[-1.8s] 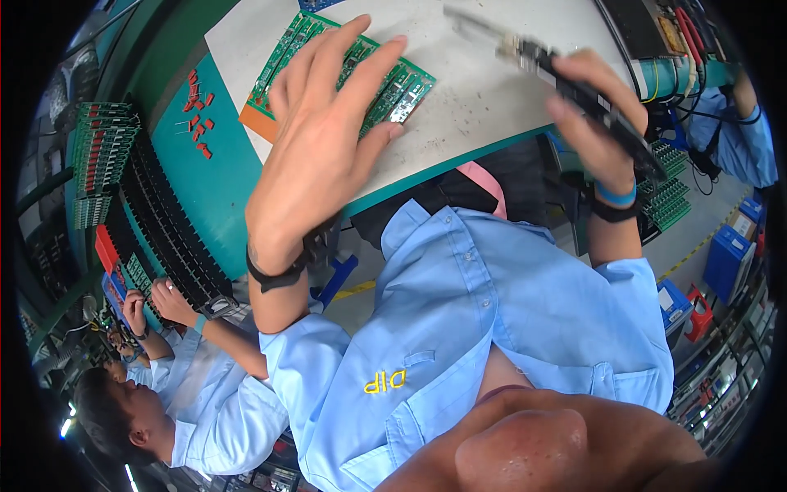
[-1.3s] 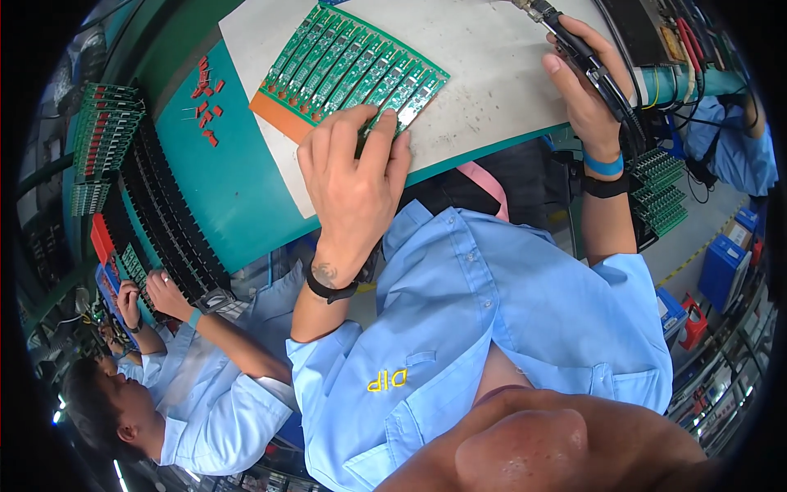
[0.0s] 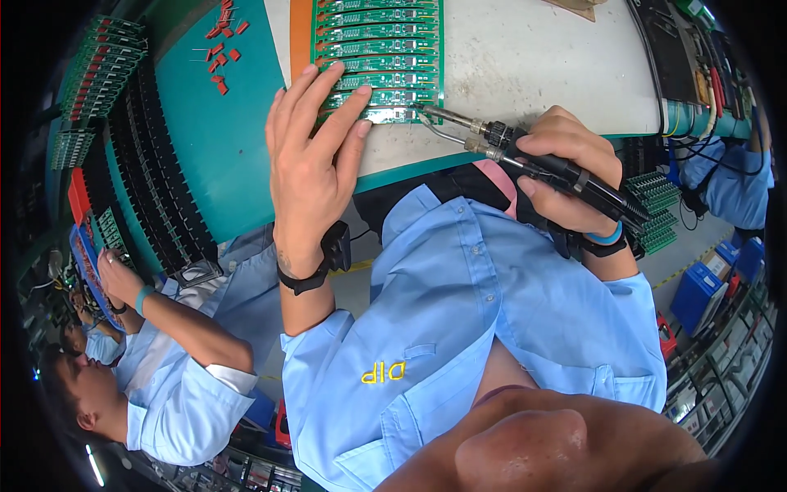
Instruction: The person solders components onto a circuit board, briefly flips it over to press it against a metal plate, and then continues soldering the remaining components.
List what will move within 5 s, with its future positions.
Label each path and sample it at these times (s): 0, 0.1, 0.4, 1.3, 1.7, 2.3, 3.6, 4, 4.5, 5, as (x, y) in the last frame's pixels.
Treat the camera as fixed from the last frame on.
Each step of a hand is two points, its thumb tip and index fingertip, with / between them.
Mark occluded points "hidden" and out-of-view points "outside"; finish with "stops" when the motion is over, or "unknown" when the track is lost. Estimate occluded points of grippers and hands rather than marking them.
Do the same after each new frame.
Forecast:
black soldering iron with solder feeder: (544, 164) (543, 162) (542, 163) (541, 163) (637, 67) (554, 146) (549, 127) (556, 112) (546, 111) (646, 67)
right hand: (524, 184)/(522, 141) (524, 182)/(520, 140) (528, 179)/(517, 142) (527, 178)/(518, 144) (605, 83)/(631, 59) (529, 167)/(531, 128) (526, 150)/(525, 108) (535, 137)/(539, 94) (524, 134)/(527, 93) (605, 80)/(630, 53)

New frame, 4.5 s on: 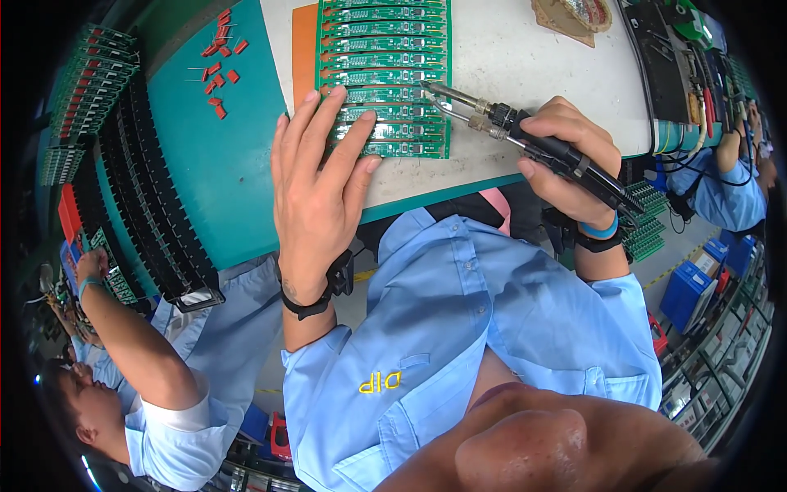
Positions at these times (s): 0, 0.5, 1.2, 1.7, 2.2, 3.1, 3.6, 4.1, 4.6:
black soldering iron with solder feeder: (541, 141) (640, 91) (546, 158) (542, 156) (548, 147) (559, 137) (637, 100) (540, 138) (532, 137)
orange-faced metal plate with foam strips: (305, 56) (305, 55) (305, 55) (304, 55) (304, 55) (304, 51) (307, 159) stops
right hand: (519, 163)/(524, 124) (598, 105)/(624, 77) (523, 180)/(527, 141) (522, 178)/(523, 138) (526, 171)/(532, 128) (539, 162)/(547, 122) (606, 104)/(626, 77) (524, 161)/(524, 122) (518, 160)/(517, 121)

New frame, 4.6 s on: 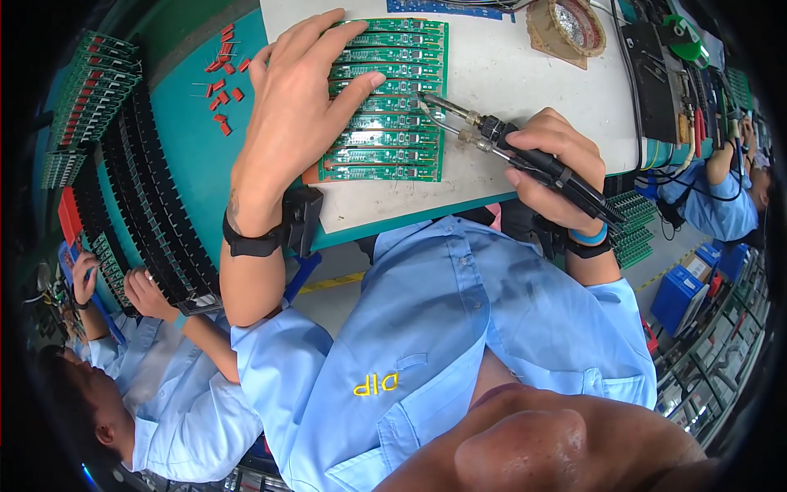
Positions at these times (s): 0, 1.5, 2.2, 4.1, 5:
black soldering iron with solder feeder: (526, 153) (541, 130) (537, 122) (563, 143) (570, 132)
right hand: (512, 173)/(513, 138) (518, 153)/(521, 115) (517, 146)/(517, 105) (523, 165)/(522, 125) (526, 150)/(530, 109)

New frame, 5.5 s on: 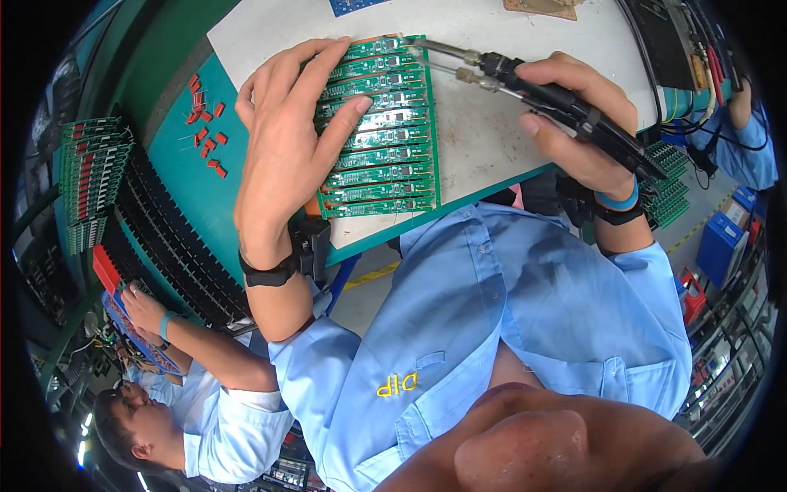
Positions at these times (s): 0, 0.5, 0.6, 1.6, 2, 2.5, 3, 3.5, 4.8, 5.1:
black soldering iron with solder feeder: (546, 96) (624, 65) (624, 65) (628, 64) outside stops
green circuit board panel: (375, 127) (360, 125) (352, 129) hidden hidden hidden hidden hidden hidden hidden
green circuit board panel: hidden hidden hidden hidden hidden hidden hidden (85, 147) (231, 38) (261, 11)
orange-faced metal plate with foam strips: (314, 208) (298, 193) (298, 193) (298, 193) (343, 131) (419, 111) (434, 106) (433, 107) (470, 124) (487, 134)
left hand: (356, 99)/(346, 47) (311, 78)/(286, 50) (304, 75)/(284, 52) (308, 153)/(244, 119) (356, 181)/(284, 151) (418, 191)/(358, 138) (86, 177)/(72, 175) (78, 178)/(74, 165) (165, 71)/(176, 68) (197, 70)/(206, 51)
right hand: (527, 121)/(517, 76) (592, 65)/(614, 31) (587, 63)/(609, 29) (592, 40)/(600, 16) (605, 21)/outside (531, 66)/(503, 15) (465, 103)/(475, 60) (457, 130)/(462, 76) (486, 155)/(454, 91) (505, 167)/(467, 126)

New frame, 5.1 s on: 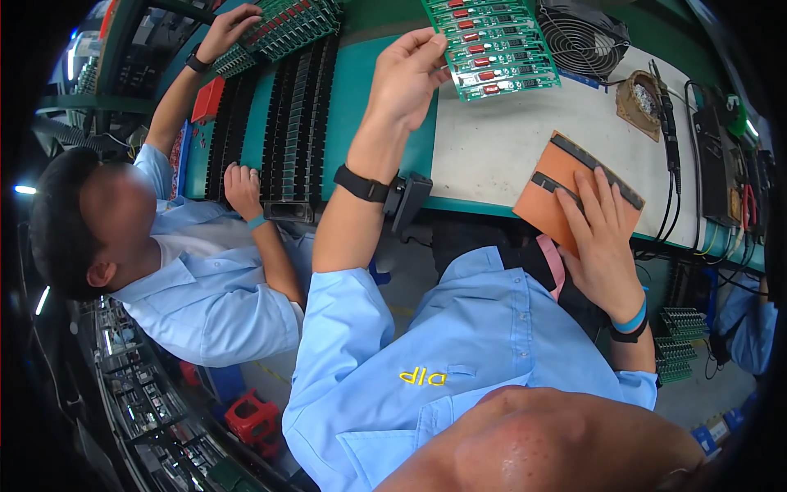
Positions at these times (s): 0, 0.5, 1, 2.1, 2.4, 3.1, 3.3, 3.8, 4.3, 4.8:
green circuit board panel: (492, 37) (521, 91) (519, 132) (545, 128) (557, 134) (553, 159) (552, 166) (549, 182) (533, 141) (536, 135)
orange-faced metal plate with foam strips: (578, 194) (641, 144) (580, 134) (597, 134) (613, 126) (638, 135) (657, 157) (550, 238) (506, 197) (520, 187)
left hand: (437, 35)/(444, 31) (472, 94)/(478, 85) (508, 140)/(512, 124) unknown
right hand: (574, 242)/(565, 189) (675, 173)/(668, 144) (587, 146)/(601, 104) (597, 146)/(604, 107) (613, 146)/(614, 114) (638, 158)/(651, 135) (636, 161)/(646, 149) (571, 239)/(570, 211) (530, 212)/(536, 184) (607, 176)/(613, 145)

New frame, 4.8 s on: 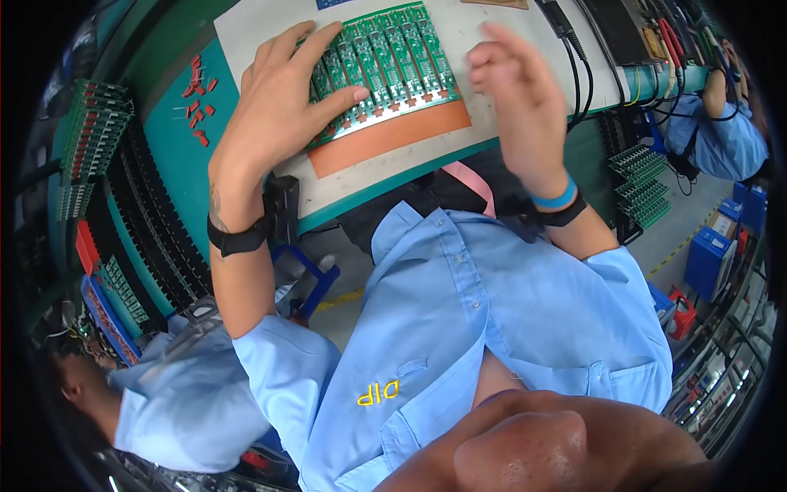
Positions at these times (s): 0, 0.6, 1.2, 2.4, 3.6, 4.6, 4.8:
black soldering iron with solder feeder: (553, 15) (591, 57) (556, 69) (545, 84) (533, 87) (526, 86) (520, 85)
orange-faced metal plate with foam strips: (389, 135) (394, 138) (407, 140) hidden (410, 140) stops
left hand: (348, 87)/(327, 25) (418, 67)/(402, 10) (420, 76)/(407, 23) unknown
right hand: (484, 77)/(476, 38) (589, 67)/(602, 36) (544, 98)/(550, 60) (525, 113)/(532, 74) (516, 116)/(520, 75) (508, 118)/(513, 75) (505, 118)/(507, 75)

